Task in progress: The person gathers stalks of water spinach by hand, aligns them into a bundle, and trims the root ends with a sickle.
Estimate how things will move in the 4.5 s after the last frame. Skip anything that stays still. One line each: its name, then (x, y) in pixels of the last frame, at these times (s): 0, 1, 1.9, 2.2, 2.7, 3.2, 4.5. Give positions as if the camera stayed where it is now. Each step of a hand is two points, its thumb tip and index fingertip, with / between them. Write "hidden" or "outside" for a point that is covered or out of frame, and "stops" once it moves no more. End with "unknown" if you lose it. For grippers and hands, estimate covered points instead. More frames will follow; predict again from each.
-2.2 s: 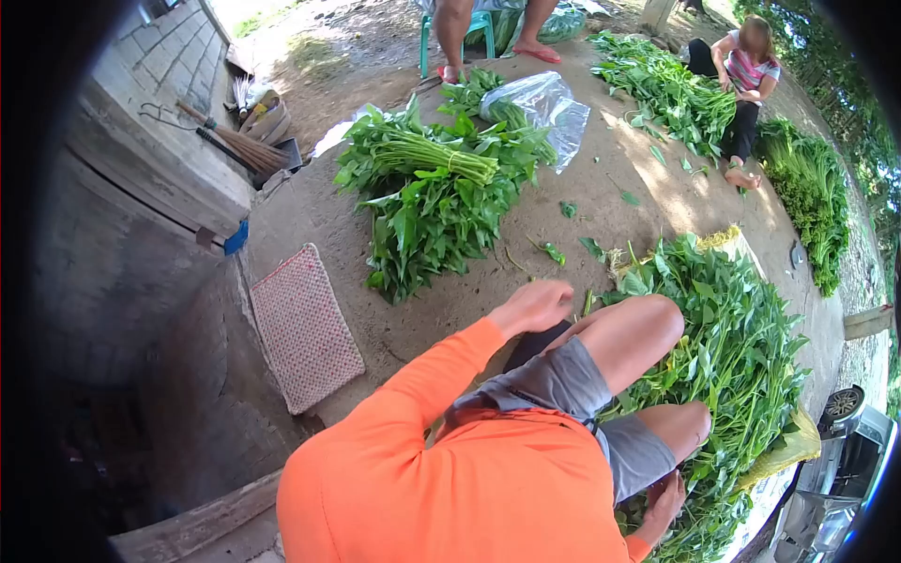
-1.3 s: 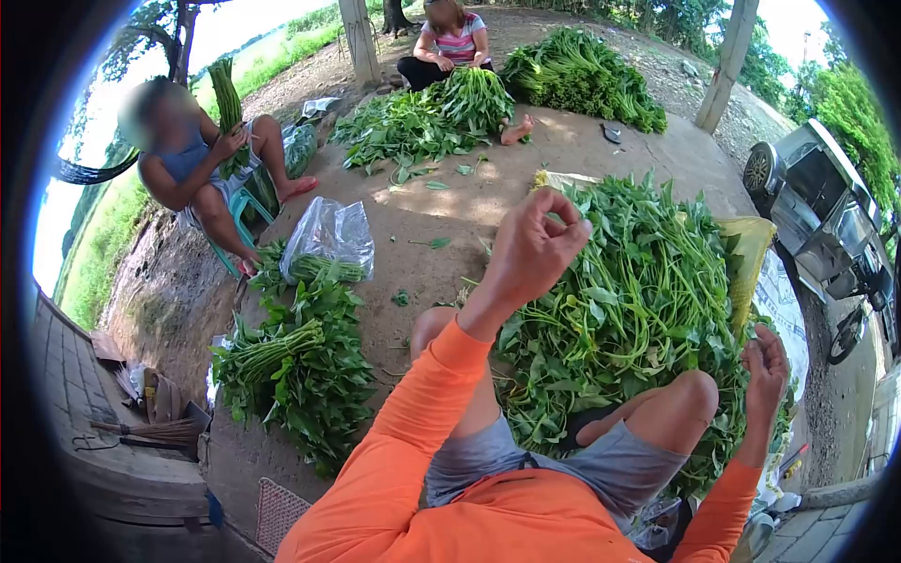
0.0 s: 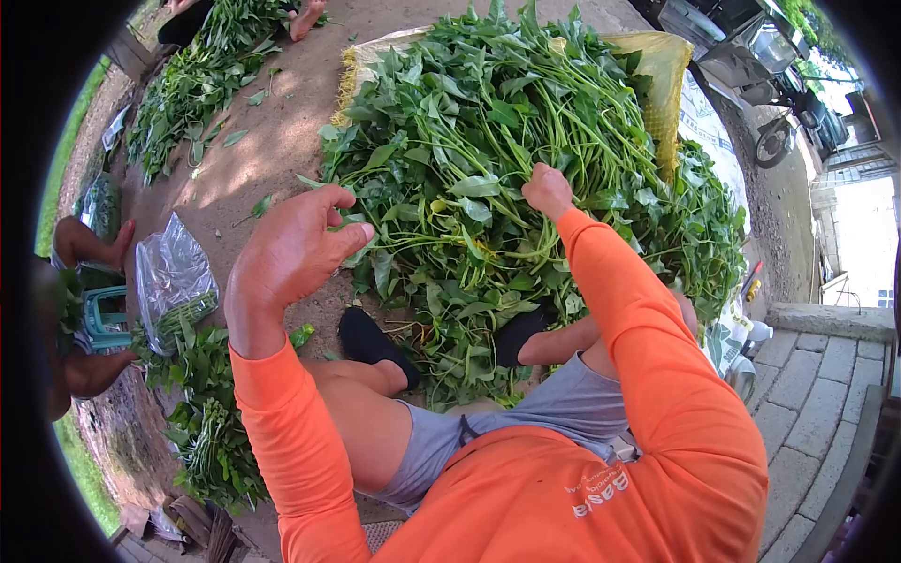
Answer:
bunch of water spinach stalks: (518, 152) (551, 102) (414, 168) (413, 181) (388, 163) (367, 140) (345, 157)
left hand: (365, 230)/(343, 205) (365, 235)/(346, 208) (429, 165)/(429, 180) (398, 149)/(406, 156) (392, 141)/(398, 160) (369, 137)/(384, 146) (338, 161)/(351, 183)
right hand: (534, 184)/(538, 179) (570, 159)/(574, 152) (482, 273)/(484, 247) (479, 282)/(482, 243) (487, 280)/(482, 275) (468, 247)/(443, 230) (546, 208)/(545, 210)

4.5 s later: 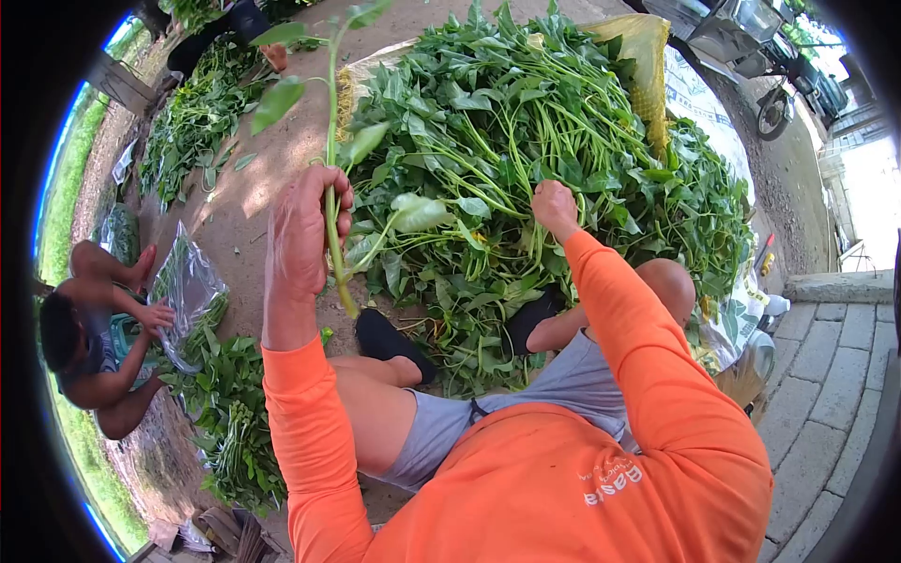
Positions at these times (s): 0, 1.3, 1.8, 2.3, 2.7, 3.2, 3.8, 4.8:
bunch of water spinach stalks: (334, 162) (430, 123) (431, 164) (390, 172) (337, 189) (290, 191) (284, 179) (369, 169)
left hand: (327, 165)/(341, 183) (438, 187)/(455, 186) (451, 208)/(464, 210) (393, 174)/(410, 177) (323, 173)/(340, 185) (282, 169)/(295, 183) (295, 166)/(304, 181) (386, 181)/(413, 198)
right hand: (538, 195)/(538, 198) (485, 211)/(474, 193) (455, 213)/(453, 188) (458, 364)/(460, 357) (599, 221)/(605, 196) (527, 196)/(532, 188) (500, 167)/(491, 160) (430, 265)/(423, 230)

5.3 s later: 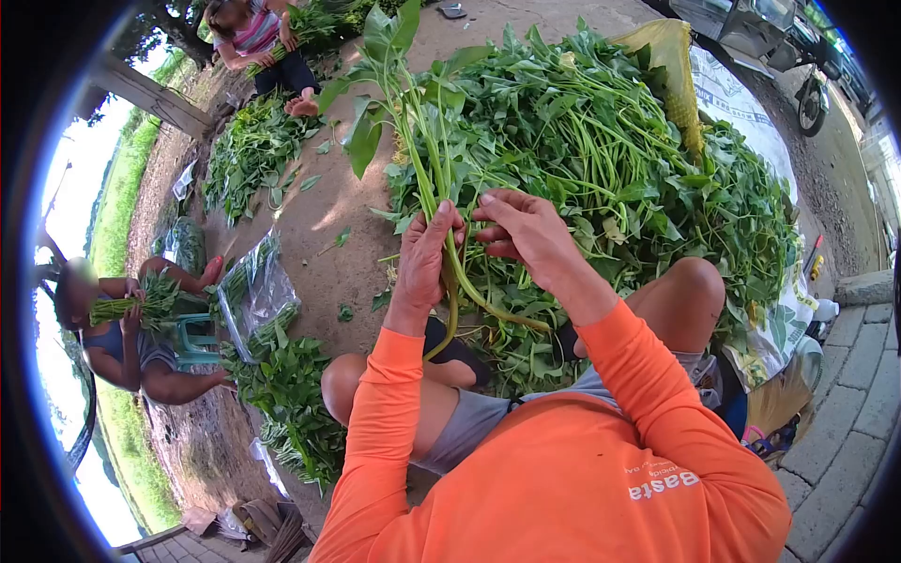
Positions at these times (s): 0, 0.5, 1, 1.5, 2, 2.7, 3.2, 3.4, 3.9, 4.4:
bunch of water spinach stalks: (429, 176) (385, 197) (356, 196) (348, 197) (350, 193) (429, 184) (436, 209) (380, 204) (344, 202) (338, 206)
left hand: (444, 205)/(455, 221) (408, 189)/(414, 206) (372, 183)/(373, 189) (371, 193)/(373, 209) (375, 197)/(377, 204) (457, 209)/(462, 213) (455, 212)/(461, 227) (398, 210)/(396, 225) (363, 208)/(362, 221) (363, 217)/(365, 224)
right hand: (488, 200)/(481, 201) (601, 197)/(583, 191) (551, 217)/(549, 212) (542, 201)/(542, 194) (535, 174)/(536, 168) (503, 209)/(498, 191) (490, 210)/(481, 202) (535, 196)/(532, 194) (501, 202)/(505, 202) (511, 190)/(505, 186)

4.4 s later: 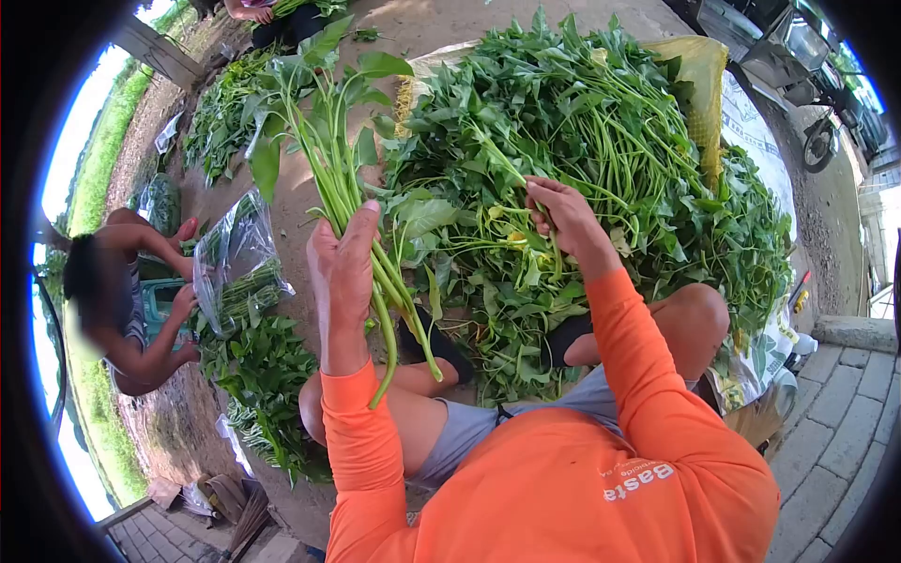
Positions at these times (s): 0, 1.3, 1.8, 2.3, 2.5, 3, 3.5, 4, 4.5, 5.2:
bunch of water spinach stalks: (338, 190) (462, 177) (578, 226) (500, 197) (450, 203) (430, 215) (388, 201) (387, 220) (413, 211) (336, 211)
left hand: (369, 207)/(368, 215) (493, 238)/(497, 232) (547, 311)/(542, 280) (527, 243)/(504, 252) (472, 227)/(466, 248) (439, 213)/(447, 243) (398, 203)/(409, 242) (394, 216)/(412, 247) (414, 208)/(424, 247) (361, 215)/(377, 244)
right hand: (532, 190)/(525, 184) (504, 271)/(493, 244) (548, 249)/(549, 244) (494, 187)/(495, 179) (488, 209)/(485, 180) (518, 342)/(514, 331) (520, 383)/(526, 370) (468, 358)/(470, 364) (497, 308)/(513, 306) (723, 207)/(730, 205)

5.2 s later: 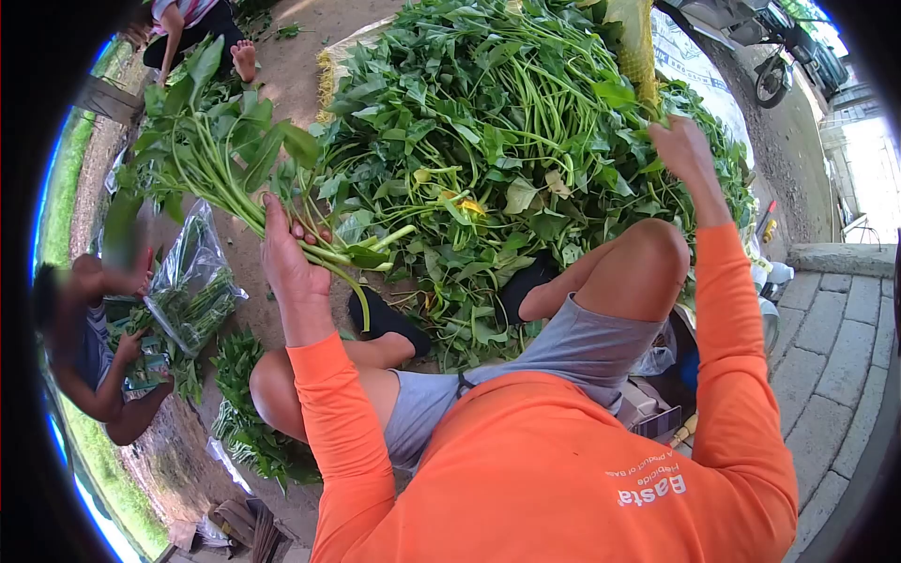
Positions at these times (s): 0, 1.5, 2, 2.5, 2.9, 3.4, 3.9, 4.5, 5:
bunch of water spinach stalks: (242, 197) (349, 198) (349, 184) (391, 189) (386, 206) (361, 202) (358, 183) (339, 172) (363, 177)
left hand: (266, 196)/(285, 220) (370, 202)/(379, 220) (374, 195)/(387, 217) (400, 199)/(430, 215) (418, 211)/(426, 228) (379, 192)/(389, 207) (381, 186)/(391, 211) (362, 176)/(380, 195) (385, 186)/(399, 204)
right hand: (657, 127)/(667, 126) (499, 187)/(482, 177) (521, 167)/(517, 131) (455, 249)/(450, 231) (452, 269)/(453, 255) (512, 279)/(520, 279) (480, 254)/(491, 257) (642, 151)/(642, 139) (441, 220)/(438, 222)

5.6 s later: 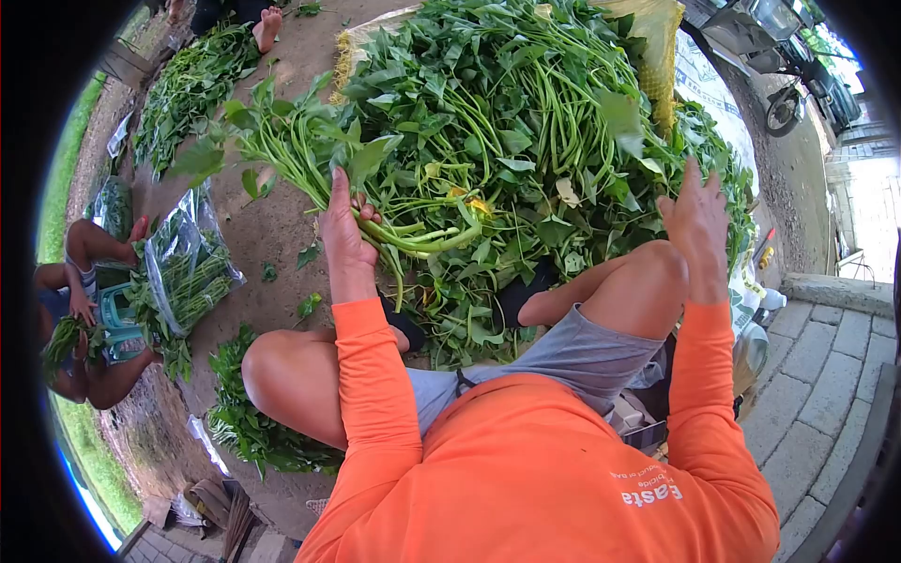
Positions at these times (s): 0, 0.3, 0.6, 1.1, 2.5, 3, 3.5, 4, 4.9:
bunch of water spinach stalks: (317, 176) (342, 163) (331, 163) (329, 176) (409, 202) (399, 203) (369, 211) (403, 190) (411, 200)
left hand: (336, 169)/(350, 182) (360, 158)/(370, 174) (356, 166)/(364, 190) (352, 172)/(363, 195) (423, 211)/(445, 223) (426, 221)/(425, 235) (392, 225)/(394, 242) (425, 208)/(425, 226) (426, 214)/(448, 228)
right hand: (661, 179)/(671, 160) (511, 202)/(517, 203) (491, 187)/(506, 192) (510, 121)/(510, 117) (456, 246)/(459, 249) (492, 208)/(493, 203) (530, 140)/(526, 144) (591, 137)/(562, 143) (457, 239)/(456, 232)

